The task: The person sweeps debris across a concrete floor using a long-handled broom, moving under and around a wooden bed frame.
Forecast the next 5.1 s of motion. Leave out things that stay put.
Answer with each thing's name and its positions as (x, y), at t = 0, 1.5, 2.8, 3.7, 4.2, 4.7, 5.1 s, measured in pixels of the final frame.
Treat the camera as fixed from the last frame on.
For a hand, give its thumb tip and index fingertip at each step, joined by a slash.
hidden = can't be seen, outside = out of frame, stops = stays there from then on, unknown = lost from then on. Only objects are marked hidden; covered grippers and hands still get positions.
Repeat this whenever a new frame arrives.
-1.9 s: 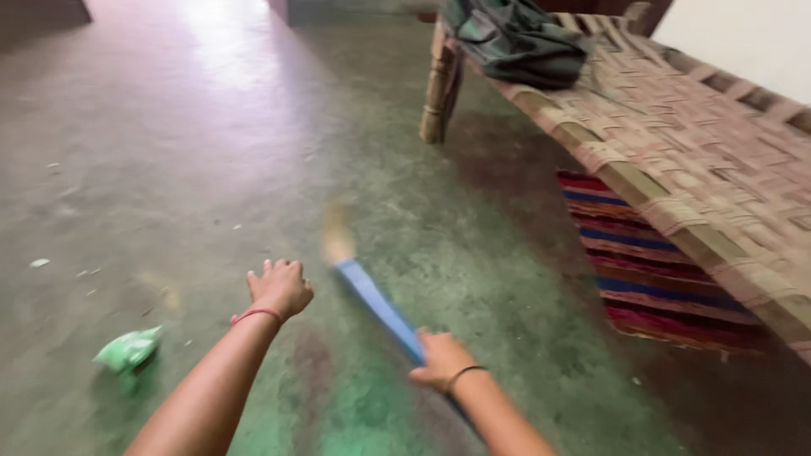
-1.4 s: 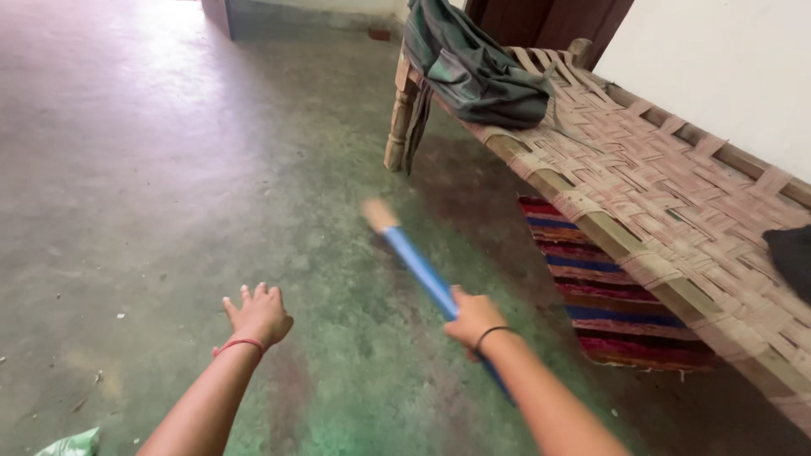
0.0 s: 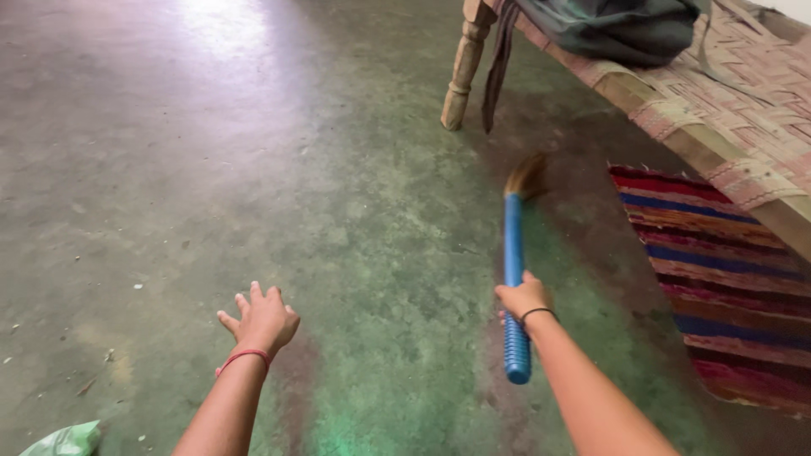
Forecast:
grass broom with blue handle: (513, 247) (336, 233) (150, 308) outside outside outside outside
small knotted green plastic bag: (66, 442) (66, 442) (66, 442) (66, 442) (66, 442) outside outside
left hand: (285, 313)/(273, 298) (240, 320)/(226, 302) (172, 321)/(139, 340) outside outside outside outside
right hand: (496, 293)/(517, 269) (393, 292)/(386, 248) (179, 408)/(211, 350) (288, 291)/(319, 269) (230, 310)/(265, 275) (218, 307)/(259, 268) (175, 331)/(215, 283)

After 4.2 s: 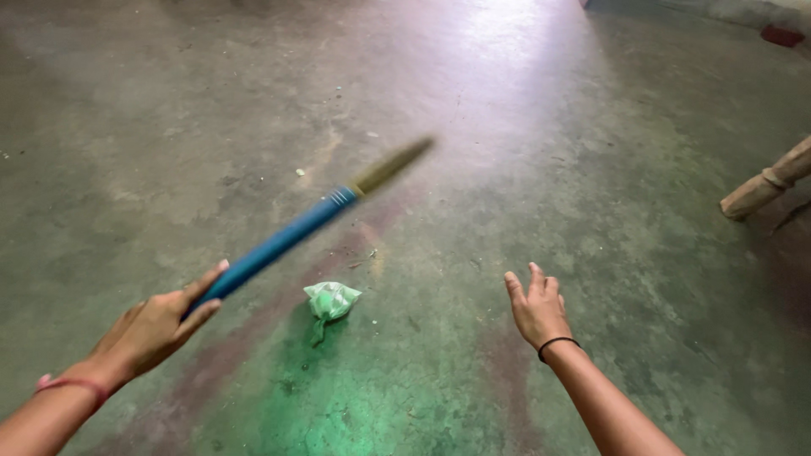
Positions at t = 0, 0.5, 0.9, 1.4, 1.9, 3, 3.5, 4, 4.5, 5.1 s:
grass broom with blue handle: (264, 256) (198, 300) (255, 289) (220, 280) (431, 225) (619, 260) (569, 212) (715, 225) (481, 144) (610, 176)
small knotted green plastic bag: (331, 301) (270, 221) (217, 163) stops
left hand: (216, 310)/(223, 266) (147, 361)/(152, 319) (221, 326)/(229, 281) (199, 338)/(198, 300) (418, 254)/(415, 234) (379, 260)/(385, 244) (408, 242)/(422, 217) (446, 153)/(449, 132) (419, 165)/(418, 149) (351, 187)/(353, 169)
right hand: (510, 278)/(536, 265) (502, 271)/(536, 257) (470, 271)/(501, 251) (502, 276)/(535, 262) (426, 269)/(420, 284) (583, 313)/(606, 295) (611, 268)/(597, 227) (690, 252)/(704, 241) (522, 211)/(509, 166) (588, 206)/(606, 205)

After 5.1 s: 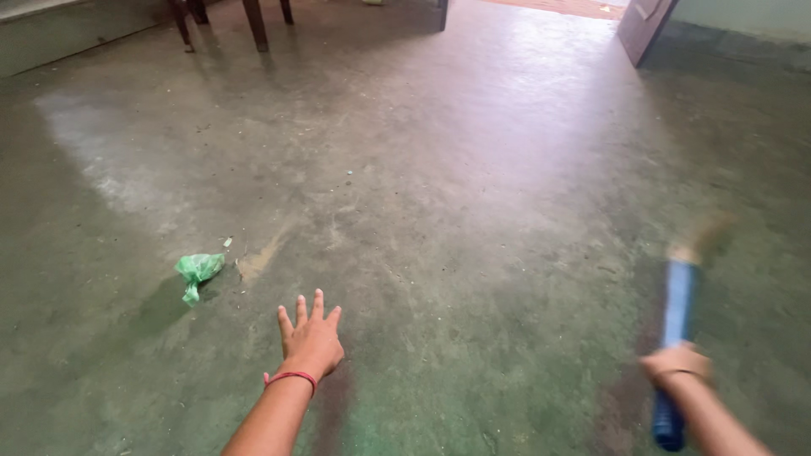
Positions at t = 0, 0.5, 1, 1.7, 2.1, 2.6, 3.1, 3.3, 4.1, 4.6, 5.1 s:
grass broom with blue handle: (678, 314) (458, 240) (522, 245) outside (561, 141) outside (795, 205) (757, 177) outside (642, 151) (788, 187)
left hand: (328, 337)/(336, 306) (389, 305)/(382, 275) (460, 236)/(456, 211) (442, 204)/(448, 185) (422, 204)/(423, 186) (450, 206)/(454, 192) (572, 185)/(580, 166) (605, 188)/(613, 169) (577, 181)/(585, 165) (550, 180)/(557, 163) (502, 181)/(505, 164)
right hand: (647, 354)/(672, 353) (532, 337)/(521, 288) (598, 319)/(584, 274) (776, 272)/(795, 280) (588, 170)/(586, 147) outside (777, 235)/(792, 231) (771, 218)/(773, 203) (801, 244)/(808, 250) (678, 197)/(677, 176) (760, 214)/(778, 214)

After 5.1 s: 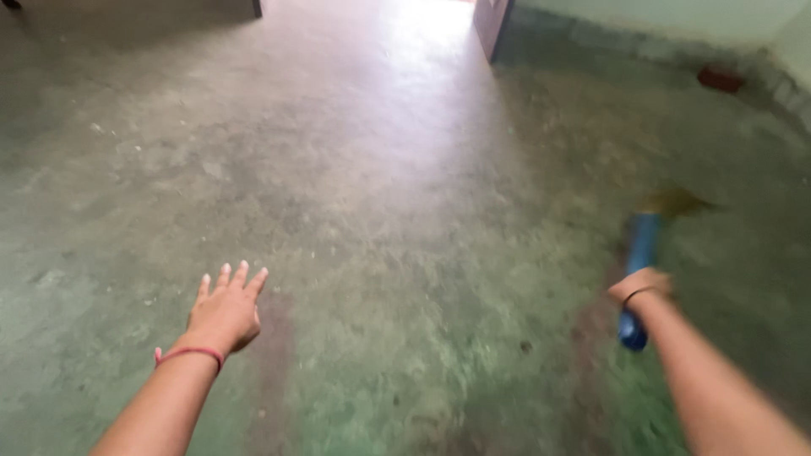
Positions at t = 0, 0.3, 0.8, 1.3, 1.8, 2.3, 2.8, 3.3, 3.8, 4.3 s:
grass broom with blue handle: (642, 253) (412, 217) (415, 195) (134, 325) (463, 179) (325, 136) (653, 201) (439, 94) (614, 148) (394, 104)
left hand: (248, 308)/(260, 270) (227, 315)/(240, 276) (187, 299)/(195, 255) (151, 288)/(173, 235) (145, 239)/(169, 193) (186, 134)/(201, 97) (288, 154)/(293, 129) (326, 141)/(329, 121) (327, 144)/(335, 130) (333, 143)/(335, 125)
right hand: (616, 291)/(636, 287) (447, 278)/(448, 253) (446, 267)/(449, 235) (183, 384)/(208, 343) (457, 222)/(468, 214) (441, 193)/(409, 150) (615, 197)/(637, 184) (496, 130)/(491, 103) (605, 170)/(618, 162) (456, 142)/(437, 119)

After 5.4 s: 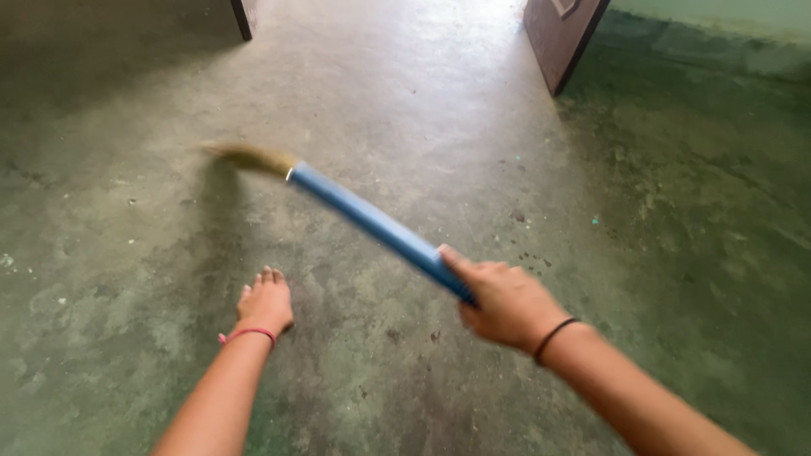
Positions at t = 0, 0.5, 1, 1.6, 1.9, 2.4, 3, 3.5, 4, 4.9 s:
grass broom with blue handle: (370, 220) (540, 217) (361, 200) (482, 169) (399, 132) (291, 201) (177, 258) outside outside (12, 382)
left hand: (279, 303)/(272, 268) (245, 316)/(226, 261) (244, 291)/(238, 251) (222, 255)/(218, 215) (239, 257)/(225, 218) (270, 238)/(238, 212) (161, 316)/(146, 255) outside outside (8, 418)/(13, 365)
right hand: (470, 302)/(444, 255) (542, 271)/(554, 246) (453, 276)/(429, 228) (493, 214)/(498, 197) (461, 188)/(447, 154) (350, 264)/(340, 233) (330, 228)/(345, 240) (301, 214)/(332, 224) (321, 230)/(345, 238) (188, 299)/(229, 268)

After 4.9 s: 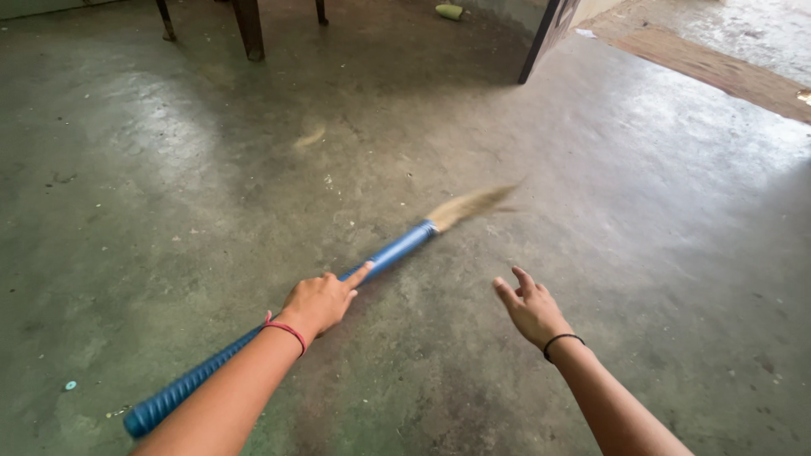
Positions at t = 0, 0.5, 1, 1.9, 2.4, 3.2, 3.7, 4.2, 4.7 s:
grass broom with blue handle: (361, 272) (369, 230) (301, 284) (351, 270) outside (141, 410) outside outside outside
left hand: (350, 294)/(365, 262) (369, 224)/(353, 216) (74, 330)/(56, 340) outside outside outside outside outside outside
right hand: (499, 281)/(517, 271) (367, 287)/(376, 270) (392, 335)/(378, 284) (406, 307)/(409, 279) outside (252, 447)/(258, 388) outside outside/(158, 441) outside

